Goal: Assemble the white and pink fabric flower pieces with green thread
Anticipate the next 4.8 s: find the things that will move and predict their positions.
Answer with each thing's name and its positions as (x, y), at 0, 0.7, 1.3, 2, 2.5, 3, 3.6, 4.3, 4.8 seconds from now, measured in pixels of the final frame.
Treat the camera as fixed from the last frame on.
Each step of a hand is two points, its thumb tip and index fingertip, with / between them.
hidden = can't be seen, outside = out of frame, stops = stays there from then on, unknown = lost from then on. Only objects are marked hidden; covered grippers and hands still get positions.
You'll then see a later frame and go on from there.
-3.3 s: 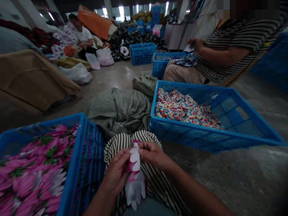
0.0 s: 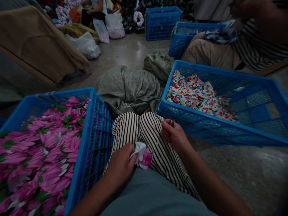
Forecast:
white and pink fabric flower piece: (139, 152) (140, 142) (143, 131) (140, 130) (142, 134) (144, 132) (145, 128) (147, 130) (148, 129)
small thread snips: (171, 124) (165, 122) (158, 121) (152, 122) (157, 119) (163, 115) (155, 125) hidden hidden
left hand: (136, 154)/(134, 158) (137, 131)/(134, 132) (145, 121)/(144, 123) (143, 121)/(144, 120) (147, 123)/(149, 122) (144, 119)/(142, 118) (143, 117)/(142, 120) (147, 119)/(146, 123) (146, 119)/(145, 122)
right hand: (163, 122)/(166, 126) (159, 120)/(161, 124) (147, 125)/(149, 116) (151, 126)/(147, 127) (152, 126)/(149, 125) (163, 113)/(155, 112) (155, 127)/(151, 123) (152, 125)/(149, 122) (162, 117)/(158, 117)

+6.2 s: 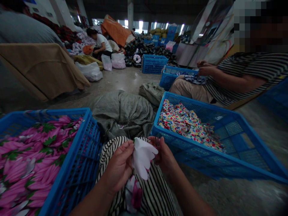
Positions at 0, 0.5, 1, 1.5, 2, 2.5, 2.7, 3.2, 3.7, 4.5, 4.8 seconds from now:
white and pink fabric flower piece: (144, 157) (148, 152) (138, 160) (140, 156) (133, 151) (135, 150) (137, 151) (138, 153) (135, 149) (134, 176) (126, 182)
small thread snips: (158, 144) (158, 145) (157, 145) (157, 146) (167, 142) hidden hidden hidden (156, 148) hidden hidden
left hand: (137, 144)/(139, 143) (131, 141)/(130, 143) (136, 145)/(139, 144) (136, 146)/(135, 151) (127, 142)/(126, 142) (127, 142)/(129, 138) (129, 143)/(133, 137) (131, 145)/(134, 139) (131, 140)/(137, 138) (135, 168)/(137, 162) (121, 172)/(122, 178)
right hand: (163, 135)/(150, 138) (152, 144)/(151, 148) (149, 145)/(148, 144) (149, 145)/(151, 151) (160, 138)/(162, 146) (156, 144)/(147, 146) (152, 147)/(146, 144) (151, 148)/(145, 145) (151, 149)/(145, 145) (133, 169)/(136, 165) (136, 174)/(141, 179)

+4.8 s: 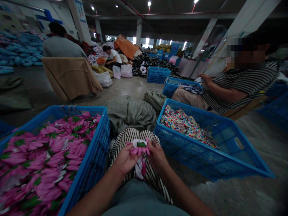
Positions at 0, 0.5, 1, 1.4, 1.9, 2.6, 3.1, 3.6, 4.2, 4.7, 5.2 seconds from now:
white and pink fabric flower piece: (140, 148) (116, 144) hidden hidden hidden hidden hidden hidden hidden hidden hidden
white and pink fabric flower piece: (141, 168) (141, 168) (141, 168) (130, 142) (135, 142) (142, 128) (144, 121) (144, 123) (146, 127) stops
small thread snips: hidden (134, 160) (161, 148) (167, 148) hidden hidden hidden (158, 115) (154, 115) (151, 115) (150, 115)
left hand: (136, 143)/(138, 144) (113, 143)/(114, 137) (127, 172)/(127, 165) (126, 141)/(126, 143) (134, 142)/(132, 138) (134, 115)/(133, 115) (147, 109)/(147, 111) (148, 112)/(148, 114) (152, 114)/(150, 116) (148, 112)/(147, 115) (148, 113)/(147, 116)
right hand: (147, 142)/(149, 148) (129, 158)/(135, 164) (158, 146)/(160, 150) (163, 146)/(165, 150) (148, 140)/(147, 139) (143, 119)/(144, 123) (151, 113)/(150, 111) (154, 114)/(155, 116) (153, 113)/(154, 116) (151, 116)/(149, 116) (151, 116)/(149, 116)

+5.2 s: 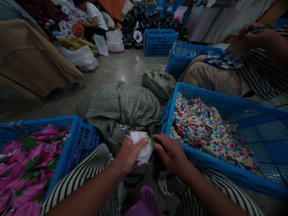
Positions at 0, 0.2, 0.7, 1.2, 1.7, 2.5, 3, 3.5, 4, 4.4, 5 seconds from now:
white and pink fabric flower piece: (142, 148) (142, 148) (143, 150) (139, 151) (139, 153) (140, 153) (141, 154) (141, 153) (142, 153) (147, 154) (147, 145)
small thread snips: (153, 140) (153, 140) (154, 141) (151, 143) (151, 141) (158, 140) (167, 136) (152, 142) (155, 140) (159, 138) (165, 133)
left hand: (148, 138)/(147, 142) (148, 138)/(146, 143) (152, 141)/(149, 145) (145, 137)/(144, 140) (145, 138)/(144, 141) (145, 139)/(145, 143) (146, 140)/(146, 146) (145, 139)/(146, 144) (145, 138)/(146, 141) (146, 140)/(145, 140) (145, 137)/(145, 136)
right hand: (154, 144)/(151, 140) (156, 142)/(152, 142) (154, 145)/(151, 137) (151, 148)/(148, 138) (153, 145)/(149, 136) (152, 142)/(155, 140) (159, 136)/(159, 138) (152, 146)/(148, 143) (151, 140)/(150, 139) (151, 140)/(155, 144) (156, 134)/(156, 133)

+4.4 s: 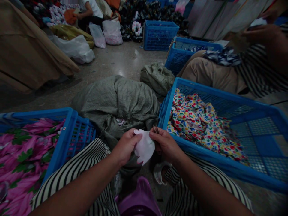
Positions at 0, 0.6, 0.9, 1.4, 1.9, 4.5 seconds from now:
white and pink fabric flower piece: (144, 146) (144, 137) (144, 140) (141, 135) (141, 133) (138, 133)
small thread snips: (156, 130) (162, 126) (160, 129) (160, 133) (161, 137) (153, 153)
left hand: (144, 132)/(142, 132) (142, 129)/(143, 129) (143, 130)/(143, 132) (135, 125)/(134, 127) (132, 125)/(135, 124) unknown
right hand: (149, 132)/(152, 136) (153, 127)/(154, 126) (150, 130)/(152, 133) (156, 123)/(156, 132) (162, 121)/(154, 130) (147, 132)/(151, 141)

